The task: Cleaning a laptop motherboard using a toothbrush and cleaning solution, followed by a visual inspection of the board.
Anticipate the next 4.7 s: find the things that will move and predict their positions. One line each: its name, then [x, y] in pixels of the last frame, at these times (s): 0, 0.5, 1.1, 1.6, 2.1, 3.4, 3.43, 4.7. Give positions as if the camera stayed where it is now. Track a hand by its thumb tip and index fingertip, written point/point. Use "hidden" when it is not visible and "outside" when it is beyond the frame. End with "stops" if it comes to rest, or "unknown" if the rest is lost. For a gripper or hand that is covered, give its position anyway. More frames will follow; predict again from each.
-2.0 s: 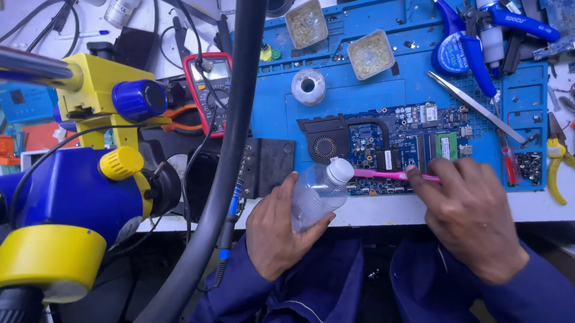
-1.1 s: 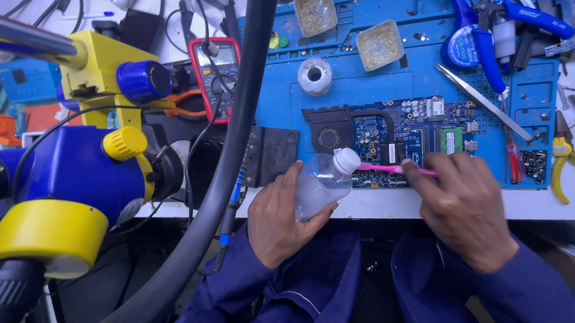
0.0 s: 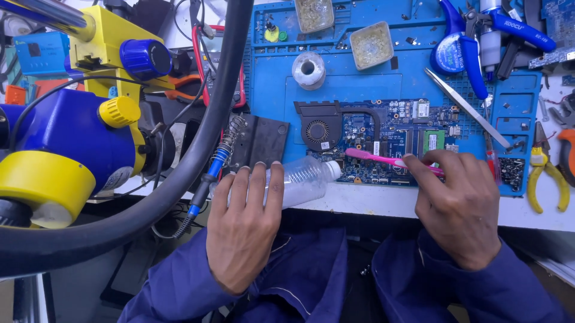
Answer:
clear plastic bottle with white cap: [280, 185] [272, 177] [273, 179] [273, 181] [273, 173] [271, 179] [271, 179] [296, 189]
pink toothbrush: [395, 161] [395, 162] [396, 162] [396, 162] [397, 162] [393, 164] [393, 164] [381, 170]
left hand: [266, 185]/[276, 166] [267, 174]/[277, 157] [266, 175]/[279, 161] [267, 179]/[279, 164] [269, 169]/[280, 157] [264, 175]/[274, 164] [265, 174]/[275, 164] [312, 221]/[283, 171]
right hand: [435, 173]/[409, 157] [434, 173]/[409, 157] [435, 174]/[409, 158] [436, 176]/[411, 159] [436, 175]/[412, 158] [432, 175]/[408, 160] [431, 175]/[408, 160] [415, 177]/[392, 164]

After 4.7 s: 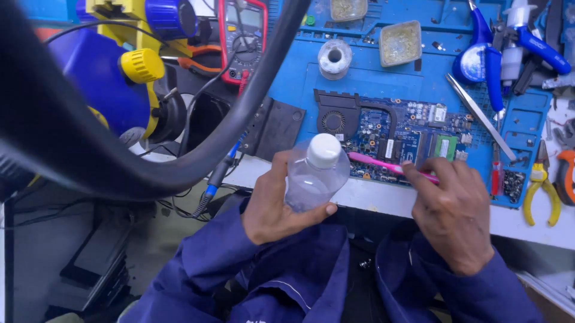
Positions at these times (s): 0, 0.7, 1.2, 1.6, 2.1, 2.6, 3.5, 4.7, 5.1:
pink toothbrush: [395, 168] [393, 164] [382, 163] [384, 165] [382, 170] [393, 175] [388, 183] [383, 176] [382, 172]
left hand: [331, 209]/[304, 156] [324, 207]/[302, 153] [326, 209]/[317, 154] [331, 209]/[302, 158] [332, 209]/[301, 159] [332, 209]/[302, 162] [330, 206]/[304, 154] [334, 208]/[305, 159] [333, 210]/[303, 161]
right hand: [427, 178]/[407, 164] [425, 171]/[403, 160] [420, 172]/[392, 158] [425, 172]/[398, 160] [410, 173]/[391, 166] [414, 186]/[405, 179] [415, 197]/[399, 184] [405, 186]/[394, 175] [410, 180]/[392, 172]

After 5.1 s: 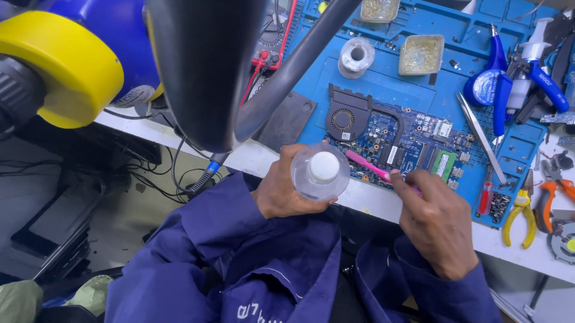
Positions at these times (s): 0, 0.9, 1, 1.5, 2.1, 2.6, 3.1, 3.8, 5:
pink toothbrush: [385, 174] [390, 181] [390, 186] [390, 182] [384, 181] [383, 181] [386, 173] [383, 175] [396, 179]
right hand: [410, 186]/[394, 175] [417, 202]/[400, 184] [414, 204]/[401, 188] [415, 203]/[400, 183] [408, 192]/[391, 180] [407, 192]/[390, 181] [413, 190]/[395, 173] [403, 186]/[392, 174] [420, 193]/[403, 183]

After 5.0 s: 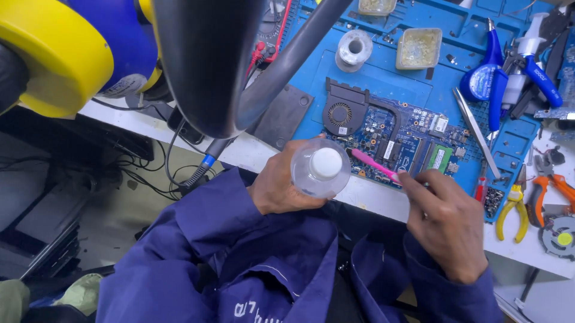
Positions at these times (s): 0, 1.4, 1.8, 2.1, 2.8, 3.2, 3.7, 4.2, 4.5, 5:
clear plastic bottle with white cap: [321, 169] [316, 169] [315, 169] [314, 169] [307, 171] stops
pink toothbrush: [392, 174] [376, 172] [384, 171] [380, 169] [385, 168] [391, 168] [387, 168] [389, 169] [387, 178] [388, 171]
left hand: [327, 201]/[316, 140] [328, 200]/[313, 138] [327, 201]/[314, 141] [328, 200]/[316, 141] [328, 197]/[317, 145] [329, 195]/[325, 160] stops
right hand: [416, 188]/[399, 177] [401, 183]/[385, 171] [409, 181]/[393, 171] [403, 181]/[390, 169] [410, 187]/[394, 168] [418, 188]/[402, 167] [414, 196]/[399, 171] [417, 193]/[401, 171] [416, 199]/[397, 178] [413, 188]/[396, 172]

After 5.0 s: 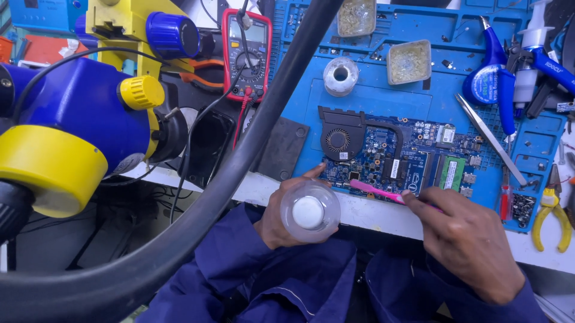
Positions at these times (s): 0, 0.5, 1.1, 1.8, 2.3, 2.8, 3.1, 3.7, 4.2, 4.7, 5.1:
pink toothbrush: [396, 196] [396, 200] [398, 194] [385, 189] [390, 201] [395, 203] [387, 190] [387, 187] [384, 189] stops
left hand: [334, 233]/[328, 197] [329, 238]/[328, 197] [324, 237]/[327, 194] [323, 220]/[316, 180] [326, 218]/[319, 181] [322, 219]/[315, 184] [322, 216]/[314, 182] [325, 225]/[313, 182] [325, 221]/[315, 179] [335, 231]/[317, 180] [338, 228]/[329, 185]
right hand: [426, 212]/[405, 197] [420, 214]/[404, 199] [427, 211]/[406, 193] [412, 211]/[394, 186] [416, 231]/[400, 207] [427, 227]/[408, 207] [415, 209]/[396, 188] [418, 205]/[397, 186] [417, 210]/[394, 188] [417, 221]/[398, 193] [413, 216]/[396, 195]

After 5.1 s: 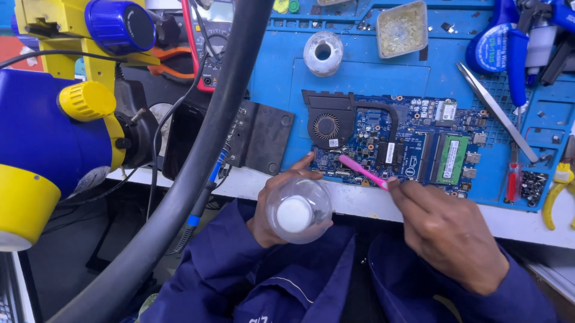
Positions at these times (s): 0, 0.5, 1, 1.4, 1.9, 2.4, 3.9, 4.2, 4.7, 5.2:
clear plastic bottle with white cap: [298, 210] [309, 188] [287, 203] [279, 214] [280, 218] [280, 218] [283, 217] [284, 215] [300, 202] [314, 199]
pink toothbrush: [381, 182] [437, 177] [417, 167] [416, 170] [414, 172] [417, 171] [420, 174] [420, 174] [417, 174] [391, 182]
left hand: [329, 225]/[317, 180] [309, 209]/[283, 169] [289, 221]/[268, 189] [272, 215]/[273, 191] [272, 218]/[276, 195] [274, 215]/[277, 195] [280, 213]/[286, 198] [282, 209]/[286, 194] [297, 215]/[278, 189] [328, 238]/[297, 183]
right hand: [410, 206]/[391, 184] [466, 187]/[453, 181] [460, 179]/[433, 165] [455, 179]/[430, 170] [450, 181]/[427, 172] [454, 182]/[430, 172] [457, 188]/[435, 173] [456, 185]/[434, 171] [450, 185]/[430, 172] [424, 194]/[402, 181]

